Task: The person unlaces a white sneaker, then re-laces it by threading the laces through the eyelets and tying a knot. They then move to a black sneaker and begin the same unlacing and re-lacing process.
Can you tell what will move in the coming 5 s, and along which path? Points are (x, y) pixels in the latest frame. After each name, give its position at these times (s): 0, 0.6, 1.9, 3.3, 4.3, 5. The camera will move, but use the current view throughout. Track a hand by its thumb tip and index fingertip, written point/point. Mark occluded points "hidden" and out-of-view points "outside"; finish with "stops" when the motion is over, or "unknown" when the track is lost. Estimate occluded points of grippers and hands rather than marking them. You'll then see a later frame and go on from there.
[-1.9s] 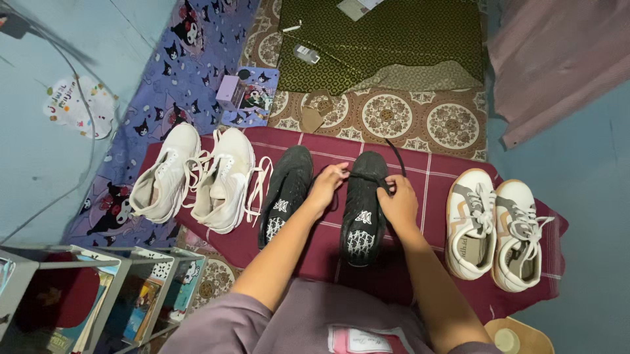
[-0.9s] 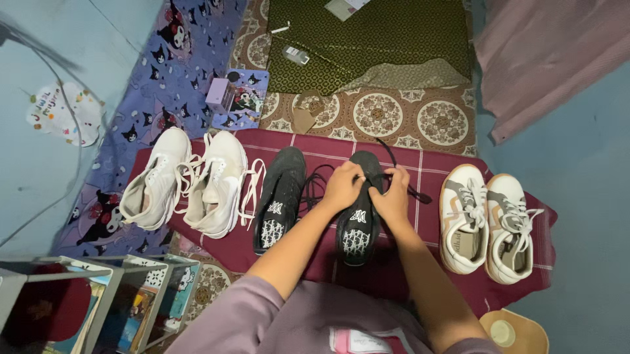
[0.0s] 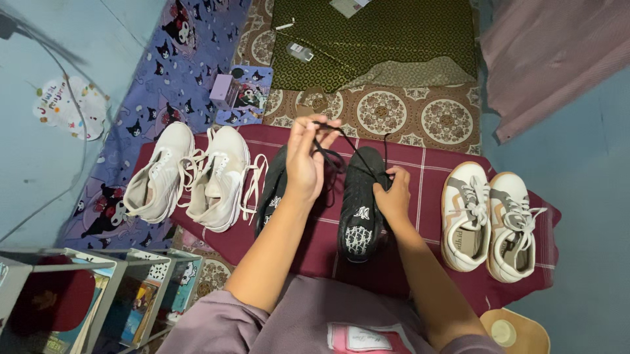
black sneaker: (362, 204) (353, 205) (357, 206) (347, 202) (354, 205) (356, 207)
black shoelace: (358, 157) (358, 178) (382, 185) (342, 172) (353, 175) (338, 175)
left hand: (311, 125)/(319, 127) (344, 148)/(349, 147) (371, 180)/(366, 173) (337, 175)/(339, 169) (348, 174)/(348, 171) (273, 131)/(276, 134)
right hand: (377, 184)/(390, 170) (359, 187)/(363, 171) (439, 137)/(437, 139) (348, 178)/(351, 177) (354, 179)/(357, 175) (354, 189)/(357, 167)

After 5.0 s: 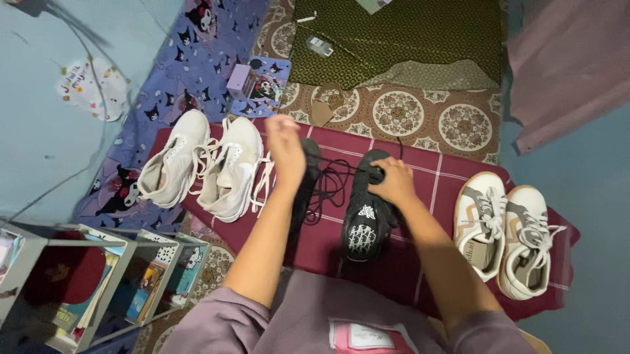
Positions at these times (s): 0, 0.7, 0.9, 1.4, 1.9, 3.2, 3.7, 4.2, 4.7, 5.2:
black sneaker: (368, 206) (372, 202) (372, 202) (368, 202) (379, 200) (377, 202) (376, 204) (380, 204) (387, 201) (387, 202)
black shoelace: (354, 172) (380, 174) (381, 172) (369, 173) (371, 170) (381, 172) stops
left hand: (292, 123)/(295, 126) (350, 160)/(354, 164) (339, 153)/(338, 160) (337, 151)/(336, 158) (334, 152)/(329, 156) (361, 167)/(362, 174) (359, 163)/(355, 161) (363, 174)/(356, 173) (350, 172)/(345, 181) (322, 191)/(318, 200)
right hand: (368, 188)/(372, 165) (406, 180)/(403, 174) (413, 179)/(410, 176) (379, 186)/(390, 180) (399, 180)/(412, 180) (390, 183)/(400, 176) (389, 182)/(395, 176) (394, 181)/(402, 178) (404, 177)/(411, 177) (406, 177)/(412, 177)

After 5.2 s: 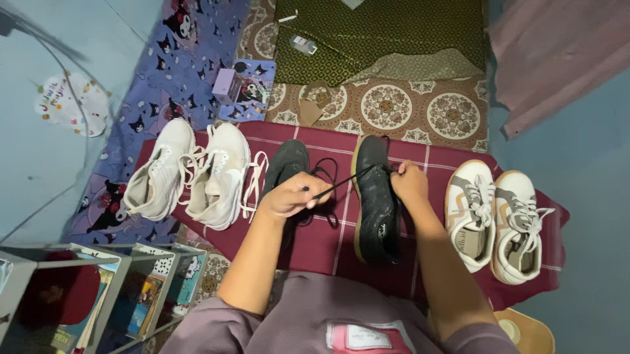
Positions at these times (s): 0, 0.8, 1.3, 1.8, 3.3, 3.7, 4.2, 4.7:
black shoelace: (362, 171) (375, 164) (407, 125) (387, 158) (415, 177) (371, 170) stops
left hand: (307, 194)/(305, 203) (326, 138)/(331, 145) (404, 107)/(415, 115) (375, 152)/(365, 139) (375, 187)/(359, 169) (365, 171)/(360, 166) stops
right hand: (395, 172)/(401, 172) (413, 182)/(420, 178) (435, 116)/(419, 123) (400, 140)/(394, 147) (594, 131)/(589, 136) (375, 172)/(376, 165) (372, 171)/(372, 166) (371, 173)/(377, 162)

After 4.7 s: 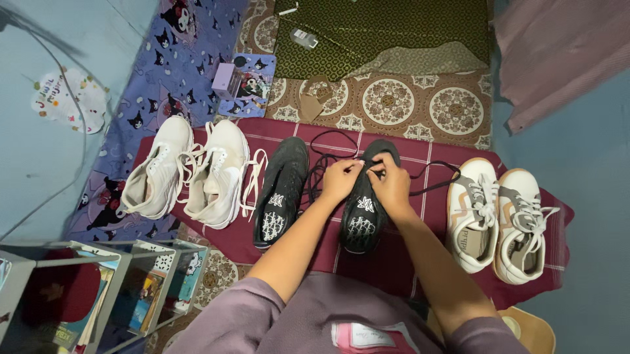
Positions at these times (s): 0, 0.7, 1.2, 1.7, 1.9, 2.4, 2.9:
black shoelace: (366, 165) (356, 163) (355, 162) (348, 161) (345, 161) (342, 163) (349, 154)
left hand: (360, 167)/(360, 163) (320, 150)/(323, 149) (362, 184)/(359, 170) (347, 168)/(348, 166) (334, 163)/(338, 167) (318, 172)/(313, 170) (360, 173)/(354, 166)
right hand: (369, 171)/(375, 160) (366, 180)/(372, 168) (367, 168)/(368, 165) (352, 181)/(356, 167) (352, 191)/(355, 181) (347, 207)/(359, 183) (346, 209)/(357, 181)

